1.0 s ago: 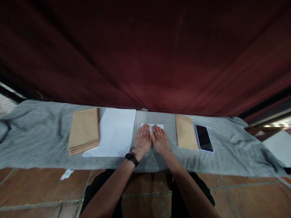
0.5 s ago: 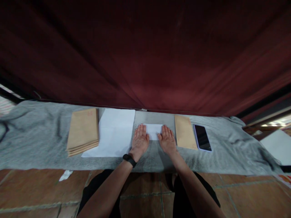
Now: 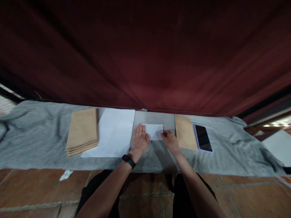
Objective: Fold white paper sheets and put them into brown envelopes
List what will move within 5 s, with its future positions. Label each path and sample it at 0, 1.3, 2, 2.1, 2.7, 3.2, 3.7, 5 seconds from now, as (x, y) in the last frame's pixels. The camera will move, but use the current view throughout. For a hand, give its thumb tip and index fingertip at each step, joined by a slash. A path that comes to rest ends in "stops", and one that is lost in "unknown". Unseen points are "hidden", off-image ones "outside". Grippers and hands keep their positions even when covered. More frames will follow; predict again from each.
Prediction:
left hand: (146, 136)/(144, 127) (155, 138)/(156, 139) (153, 141)/(154, 130) (152, 141)/(154, 130) (149, 136)/(146, 127) (148, 134)/(146, 125) (153, 135)/(154, 127) (150, 134)/(146, 126)
right hand: (162, 135)/(162, 134) (162, 135)/(161, 131) (153, 137)/(151, 129) (151, 138)/(150, 129) (156, 139)/(159, 130) (162, 137)/(165, 129) (154, 134)/(156, 127) (164, 136)/(167, 129)

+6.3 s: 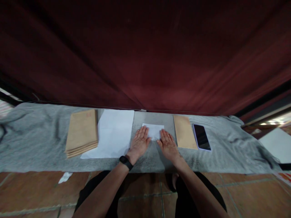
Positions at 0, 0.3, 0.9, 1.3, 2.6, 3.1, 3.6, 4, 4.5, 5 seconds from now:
left hand: (149, 138)/(148, 129) (148, 136)/(147, 128) (148, 135)/(146, 126) (145, 134)/(145, 127) (149, 132)/(144, 123) (142, 133)/(141, 120) (145, 134)/(148, 125) (152, 141)/(150, 131) (147, 140)/(144, 131) (150, 143)/(150, 134)
right hand: (158, 141)/(161, 132) (159, 138)/(160, 130) (156, 136)/(159, 127) (158, 136)/(162, 128) (163, 131)/(161, 130) (164, 137)/(163, 131) (154, 138)/(154, 130) (155, 140)/(154, 131) (161, 140)/(163, 131) (154, 142)/(153, 133)

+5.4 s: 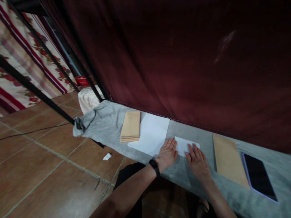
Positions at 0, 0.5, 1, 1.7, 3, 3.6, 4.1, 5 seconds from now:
brown envelope: (131, 124) (132, 122) (126, 113) (172, 133) (177, 148) (179, 155) (178, 157) (170, 140)
left hand: (178, 152)/(177, 143) (133, 130)/(123, 123) (129, 124)/(127, 125) (180, 146)/(174, 146) (176, 159)/(184, 140) (176, 165)/(187, 147) (175, 167)/(188, 151) (170, 148)/(180, 134)

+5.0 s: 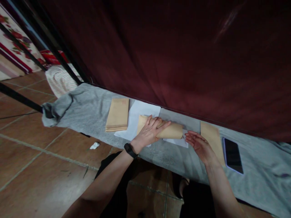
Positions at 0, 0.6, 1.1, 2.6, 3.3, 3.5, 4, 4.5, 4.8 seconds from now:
folded white paper: (176, 140) (176, 140) (176, 140) (176, 135) (190, 127) (187, 125) (183, 129) (186, 130) (186, 131)
brown envelope: (160, 128) (151, 123) (149, 122) (150, 121) (150, 122) (150, 122) (151, 120) (155, 122) (157, 124)
left hand: (159, 136)/(170, 122) (155, 132)/(156, 114) (154, 132)/(154, 114) (150, 131)/(154, 113) (149, 132)/(154, 113) (150, 132)/(155, 113) (150, 129)/(158, 113) (155, 131)/(163, 116) (156, 132)/(165, 118)
right hand: (192, 138)/(188, 134) (172, 142)/(171, 133) (174, 140)/(179, 132) (182, 138)/(189, 133) (198, 131)/(197, 133) (195, 130)/(193, 131) (191, 131)/(190, 135) (191, 132)/(191, 137) (191, 133)/(189, 134)

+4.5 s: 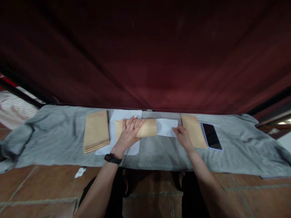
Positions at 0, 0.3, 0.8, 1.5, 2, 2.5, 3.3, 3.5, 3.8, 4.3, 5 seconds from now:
brown envelope: (136, 128) (139, 130) (143, 131) (147, 132) (148, 132) (149, 131) (153, 126) (157, 122) (156, 121) (158, 124) (161, 127)
left hand: (139, 137)/(143, 121) (141, 138)/(145, 122) (145, 139)/(151, 123) (147, 139)/(155, 125) (148, 141)/(154, 124) (149, 140)/(152, 122) (150, 135)/(151, 120) (151, 129)/(143, 117) (160, 133)/(157, 133) (160, 135)/(159, 132) (161, 141)/(156, 137)
right hand: (172, 128)/(174, 132) (172, 128)/(172, 130) (169, 131)/(168, 131) (166, 134)/(165, 137) (163, 134)/(162, 137) (165, 134)/(163, 133) (167, 132)/(167, 132) (170, 131)/(170, 132) (169, 132)/(168, 132) (170, 135)/(170, 134) (167, 139)/(169, 140)

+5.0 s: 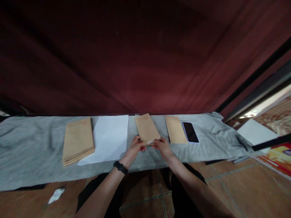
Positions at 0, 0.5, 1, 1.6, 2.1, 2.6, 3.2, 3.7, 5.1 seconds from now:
left hand: (148, 142)/(143, 139) (141, 143)/(137, 136) (148, 146)/(151, 140) (146, 145)/(149, 139) (146, 146)/(150, 140) (145, 147)/(151, 142) (145, 142)/(149, 136) (144, 141)/(150, 136) (150, 128)/(153, 122)
right hand: (153, 139)/(155, 140) (153, 143)/(153, 145) (153, 145)/(153, 147) (154, 145)/(153, 148) (153, 145)/(153, 148) (153, 146)/(154, 150) (155, 142)/(151, 141) (151, 137)/(147, 137) (151, 139)/(147, 139)

